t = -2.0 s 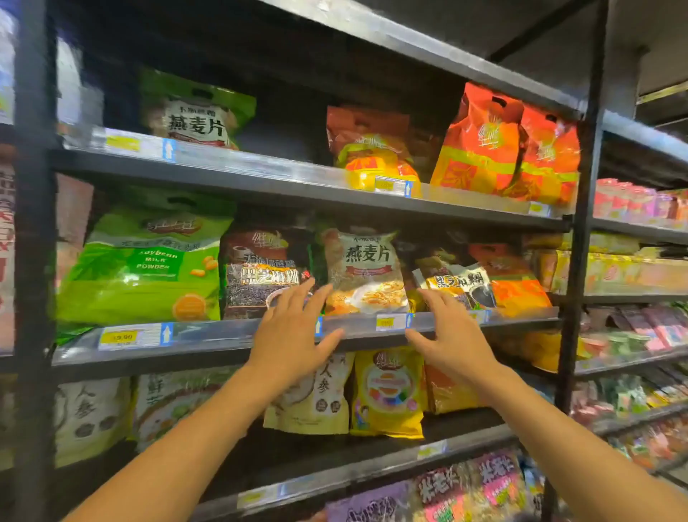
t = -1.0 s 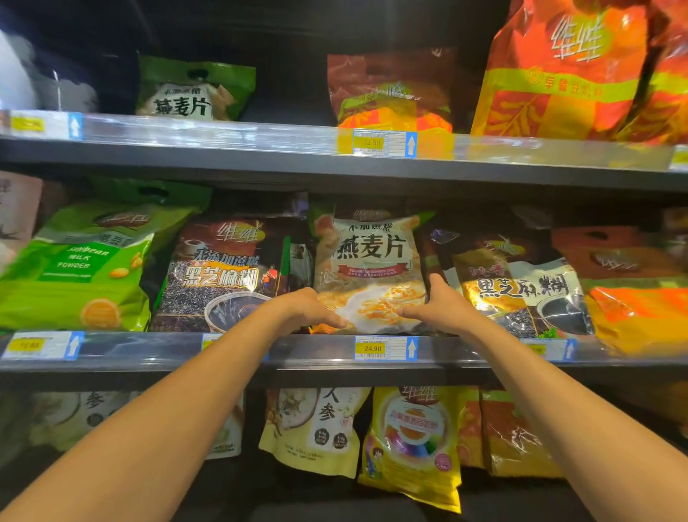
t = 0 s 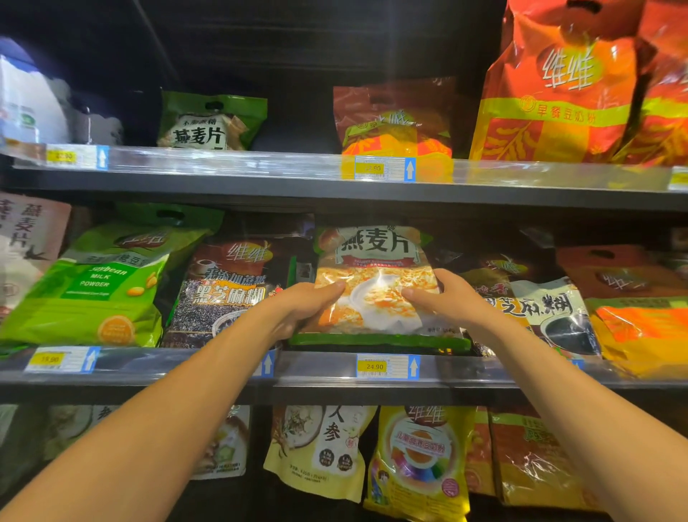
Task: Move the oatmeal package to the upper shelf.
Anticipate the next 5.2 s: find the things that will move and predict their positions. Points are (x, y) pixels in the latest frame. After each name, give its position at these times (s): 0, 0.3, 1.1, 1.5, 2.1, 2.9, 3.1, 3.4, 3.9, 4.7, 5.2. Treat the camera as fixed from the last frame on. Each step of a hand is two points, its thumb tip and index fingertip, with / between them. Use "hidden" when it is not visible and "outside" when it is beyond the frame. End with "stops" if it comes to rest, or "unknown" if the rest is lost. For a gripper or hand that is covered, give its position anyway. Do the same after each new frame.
oatmeal bag with green trim: (376, 286) (381, 282) (324, 312) (189, 309) outside (91, 62) (119, 66) (148, 90) (162, 114) (172, 129) (172, 132)
left hand: (345, 283)/(335, 308) (356, 277)/(337, 295) (275, 299)/(281, 324) (130, 306)/(156, 311) outside (17, 37)/(42, 83) (56, 49)/(76, 90) (98, 74)/(107, 105) (127, 125)/(120, 139) (140, 138)/(131, 146) (139, 144)/(126, 149)
right hand: (398, 289)/(417, 280) (408, 262)/(408, 276) (364, 281)/(370, 308) (229, 285)/(235, 308) outside/(18, 178) (93, 16)/(149, 72) (125, 29)/(169, 76) (157, 59)/(188, 96) (174, 112)/(200, 125) (183, 126)/(214, 138) (182, 129)/(213, 136)

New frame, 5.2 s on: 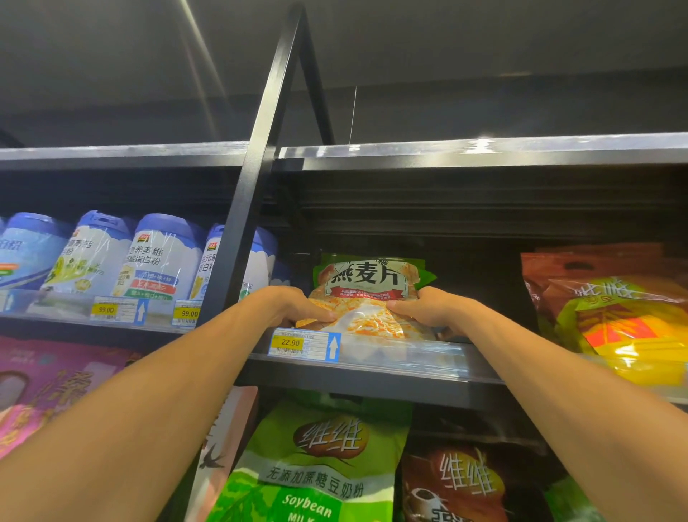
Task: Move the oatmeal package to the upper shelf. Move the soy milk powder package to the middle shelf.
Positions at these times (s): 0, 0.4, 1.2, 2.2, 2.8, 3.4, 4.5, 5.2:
green soy milk powder bag: (314, 476) (314, 476) (314, 476) (314, 476) (314, 476) (319, 489) outside outside
left hand: (338, 317)/(314, 319) (338, 317)/(313, 314) (333, 315)/(317, 263) outside outside outside outside outside
right hand: (385, 302)/(402, 305) (390, 305)/(406, 304) (411, 296)/(428, 277) outside outside (384, 486)/outside (443, 497)/outside unknown

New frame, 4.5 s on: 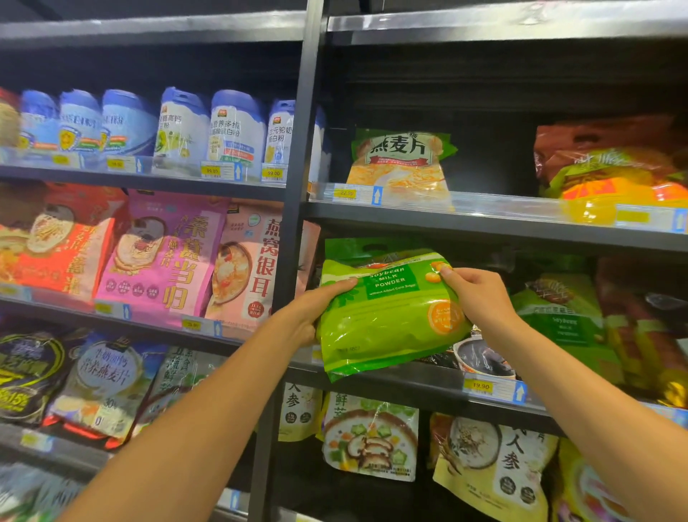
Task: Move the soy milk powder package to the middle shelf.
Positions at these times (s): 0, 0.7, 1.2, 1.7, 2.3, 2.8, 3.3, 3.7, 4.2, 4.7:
green soy milk powder bag: (387, 306) (366, 381) outside outside outside outside (682, 375) (668, 347) (621, 327) (605, 333)
left hand: (359, 287)/(361, 294) (324, 365)/(335, 353) outside/(326, 490) outside outside outside (602, 323)/(611, 333) (629, 331)/(620, 328) (604, 349)/(544, 327) (585, 372)/(534, 339)
right hand: (441, 266)/(433, 277) (430, 387)/(431, 379) outside outside outside outside outside outside (654, 367)/(653, 341) (629, 388)/(650, 365)

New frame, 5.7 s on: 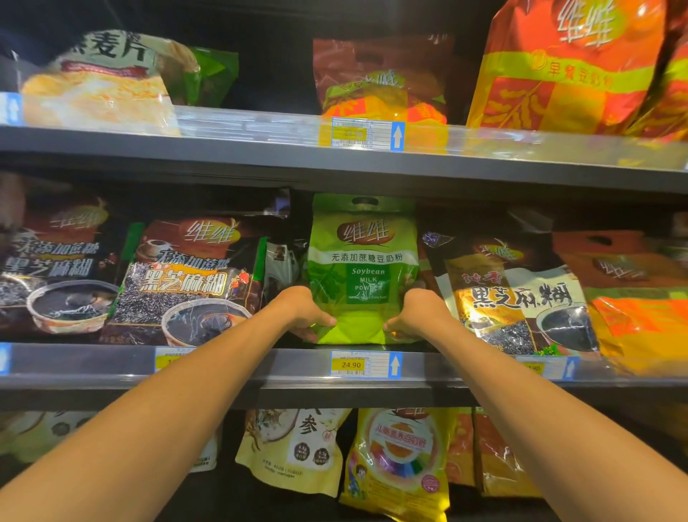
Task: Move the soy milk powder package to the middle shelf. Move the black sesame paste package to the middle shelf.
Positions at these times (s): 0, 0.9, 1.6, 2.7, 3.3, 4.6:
red-brown black sesame paste bag: (188, 282) (188, 282) (188, 282) (188, 282) (182, 281) (135, 291)
left hand: (334, 323)/(312, 315) (334, 324)/(319, 316) (319, 314)/(305, 301) (141, 317)/(96, 256) (149, 285)/(146, 273) (93, 257)/(101, 249)
right hand: (385, 327)/(405, 324) (389, 327)/(404, 320) (389, 323)/(410, 291) (222, 330)/(269, 275) (180, 343)/(257, 283) (139, 338)/(209, 293)

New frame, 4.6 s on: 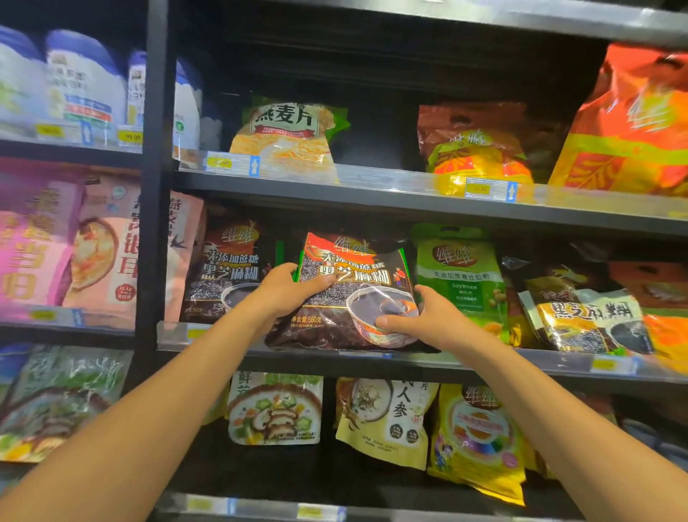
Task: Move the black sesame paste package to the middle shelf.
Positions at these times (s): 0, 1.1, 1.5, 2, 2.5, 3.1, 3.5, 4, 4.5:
red-brown black sesame paste bag: (349, 293) (359, 468) (296, 438) (241, 345) (242, 289) (258, 270) (252, 276) stops
left hand: (337, 269)/(309, 263) outside outside/(204, 499) (153, 412)/(162, 384) (188, 318)/(179, 301) (217, 295)/(204, 271) (213, 309)/(209, 272) (213, 316)/(203, 302) (215, 313)/(208, 290)
right hand: (373, 322)/(394, 297) outside (325, 511)/(342, 480) (250, 404)/(281, 370) (258, 297)/(272, 299) (260, 278)/(290, 279) (257, 300)/(267, 290) (252, 326)/(289, 323) (256, 325)/(284, 316)

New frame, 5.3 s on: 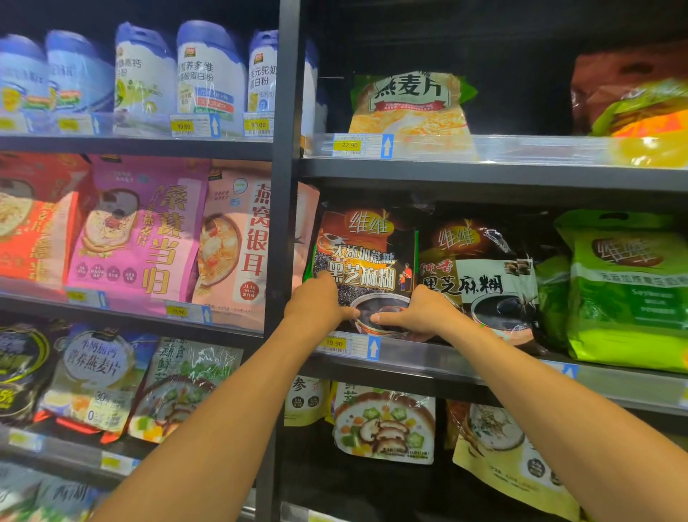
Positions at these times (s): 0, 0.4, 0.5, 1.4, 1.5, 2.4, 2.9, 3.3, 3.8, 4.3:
left hand: (359, 313)/(328, 288) (358, 310)/(328, 284) (359, 312)/(329, 285) (371, 342)/(356, 298) (384, 350)/(368, 299) outside outside outside outside outside
right hand: (372, 318)/(404, 324) (371, 317)/(404, 323) (371, 318)/(404, 323) (413, 327)/(441, 297) (427, 339)/(451, 300) outside outside outside outside outside

